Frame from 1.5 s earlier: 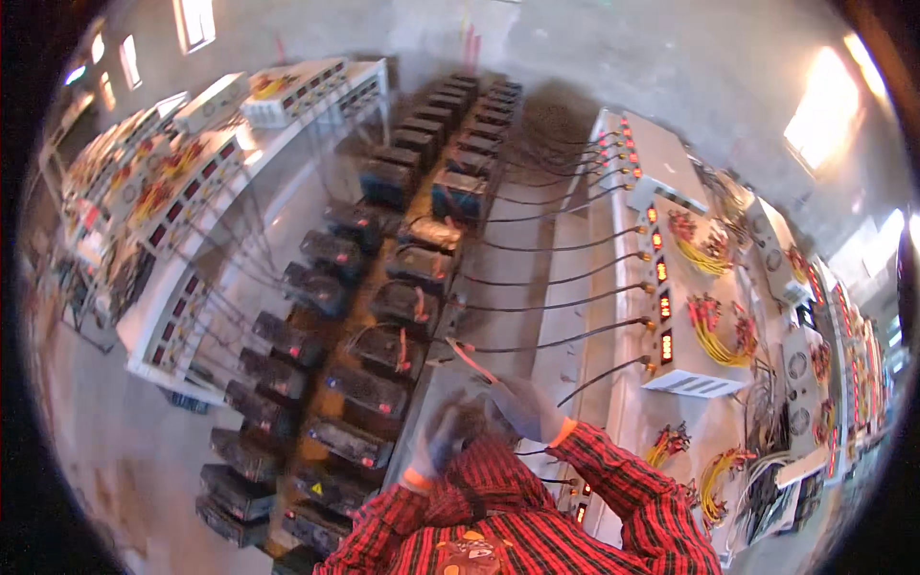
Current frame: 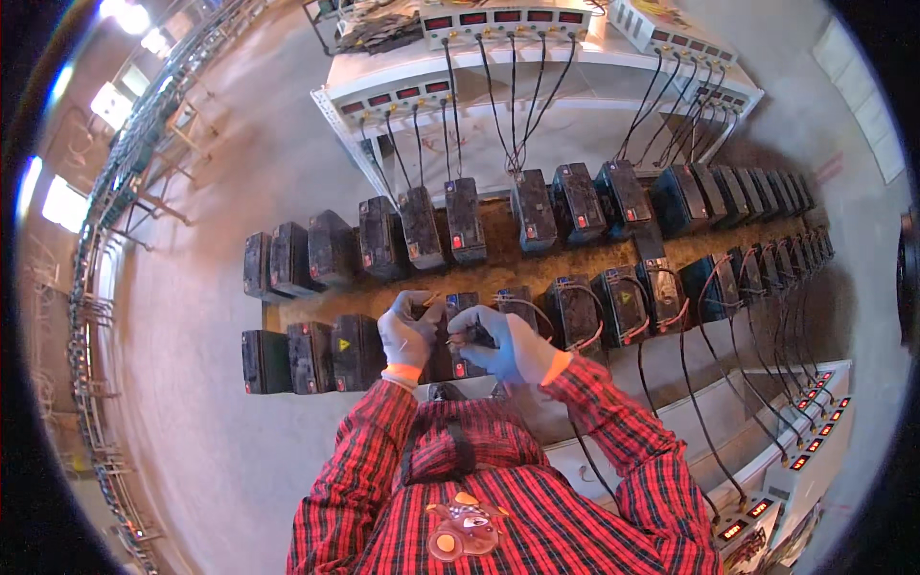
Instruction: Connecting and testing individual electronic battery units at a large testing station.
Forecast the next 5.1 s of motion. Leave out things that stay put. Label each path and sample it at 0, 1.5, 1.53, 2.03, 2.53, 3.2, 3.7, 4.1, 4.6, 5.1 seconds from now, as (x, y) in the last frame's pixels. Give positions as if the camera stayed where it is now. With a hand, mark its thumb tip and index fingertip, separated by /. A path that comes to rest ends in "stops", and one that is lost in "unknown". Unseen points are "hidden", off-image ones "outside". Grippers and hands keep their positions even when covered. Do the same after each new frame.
black charger cable with red and black leads: (448, 333) (479, 329) (479, 328) (482, 361) (486, 359) (476, 359) (600, 527) stops
left hand: (438, 305)/(432, 299) (460, 315)/(461, 315) (459, 315)/(460, 316) (443, 309)/(446, 308) (431, 323)/(436, 317) (444, 329)/(443, 310) unknown
right hand: (472, 343)/(464, 324) (476, 374)/(476, 366) (476, 373)/(475, 364) (464, 318)/(454, 299) (467, 310)/(460, 299) (481, 320)/(476, 307) unknown

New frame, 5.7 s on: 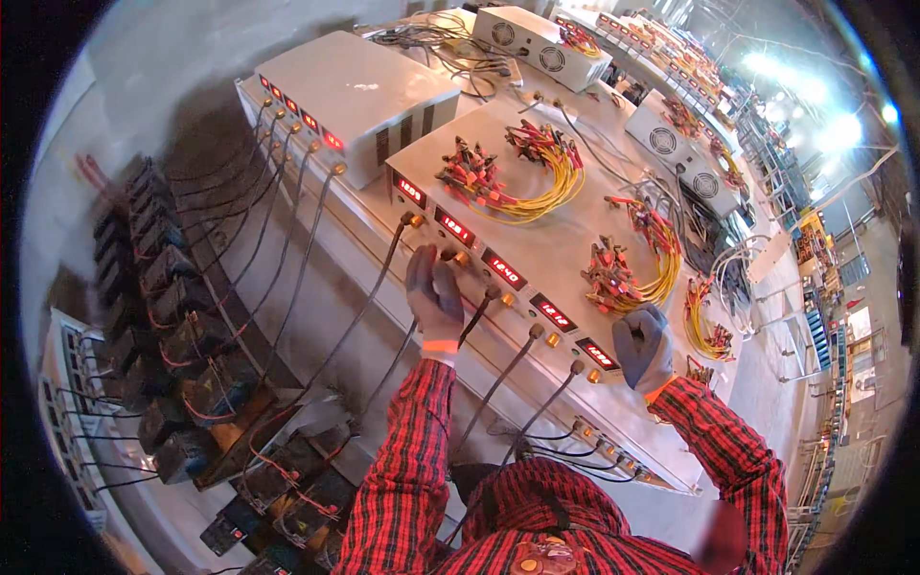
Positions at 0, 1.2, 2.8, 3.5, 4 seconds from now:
left hand: (445, 270)/(440, 253) (550, 349)/(540, 320) unknown

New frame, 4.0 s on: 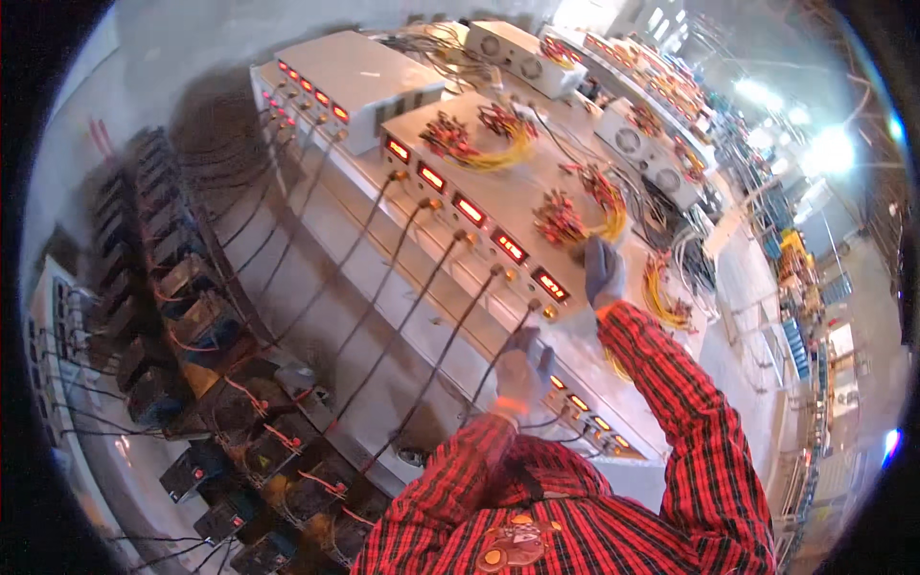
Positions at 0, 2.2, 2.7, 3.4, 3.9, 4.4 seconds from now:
black charger cable with red and black leads: hidden hidden (464, 515) (480, 543) outside outside
left hand: (552, 356)/(539, 333) (478, 487)/(474, 486) (480, 486)/(477, 477) (563, 544)/(548, 530) outside outside
right hand: (595, 246)/(580, 261) (483, 432)/(490, 431) (532, 485)/(534, 485) (508, 541)/(500, 540) outside outside

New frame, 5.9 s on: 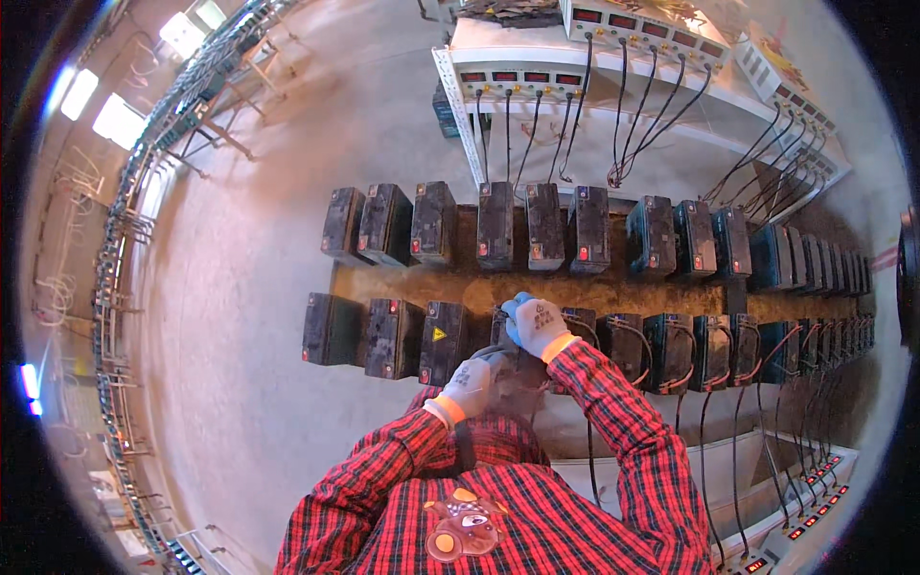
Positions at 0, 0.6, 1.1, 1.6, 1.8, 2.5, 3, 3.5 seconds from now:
black charger cable with red and black leads: (535, 382) (539, 382) (537, 384) (538, 384) (538, 382) (532, 329) (495, 389) (494, 385)
left hand: (513, 385)/(511, 366) (505, 380)/(514, 359) (506, 380)/(513, 362) (508, 383)/(510, 366) (506, 380)/(506, 366) (479, 380)/(481, 379) (477, 382)/(481, 376) (467, 381)/(472, 371)
right hand: (509, 321)/(507, 309) (508, 310)/(511, 309) (511, 314)/(507, 301) (509, 318)/(508, 307) (508, 316)/(508, 309) (496, 363)/(491, 351) (502, 388)/(499, 373) (499, 385)/(498, 375)

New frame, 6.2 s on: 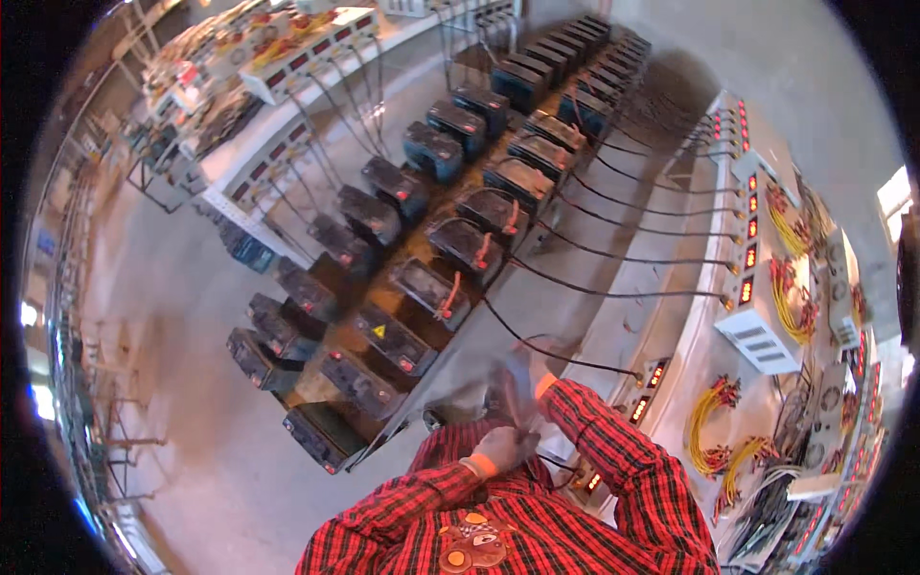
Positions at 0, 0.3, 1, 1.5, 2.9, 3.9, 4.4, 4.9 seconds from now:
black charger cable with red and black leads: hidden hidden (399, 393) (401, 356) (402, 347) (403, 368) (401, 342) (442, 347)

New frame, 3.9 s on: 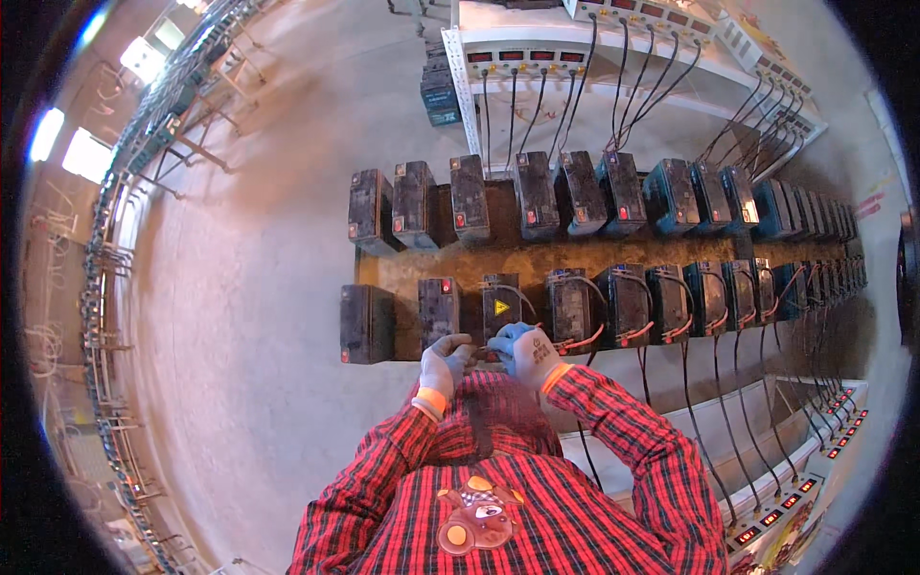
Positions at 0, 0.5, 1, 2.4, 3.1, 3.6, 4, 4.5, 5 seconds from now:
black charger cable with red and black leads: (496, 352) (528, 338) (529, 351) stops
black charger cable with red and black leads: hidden hidden hidden hidden (441, 365) (463, 355) (524, 390) (527, 393) (501, 369)
black battery with red terminal: (438, 309) (438, 309) (438, 309) (438, 309) (438, 309) (438, 309) (441, 323) (448, 274) (427, 306)
left hand: (466, 349)/(468, 339) (482, 362)/(487, 348) unknown
right hand: (498, 355)/(492, 344) (495, 396)/(495, 390) unknown

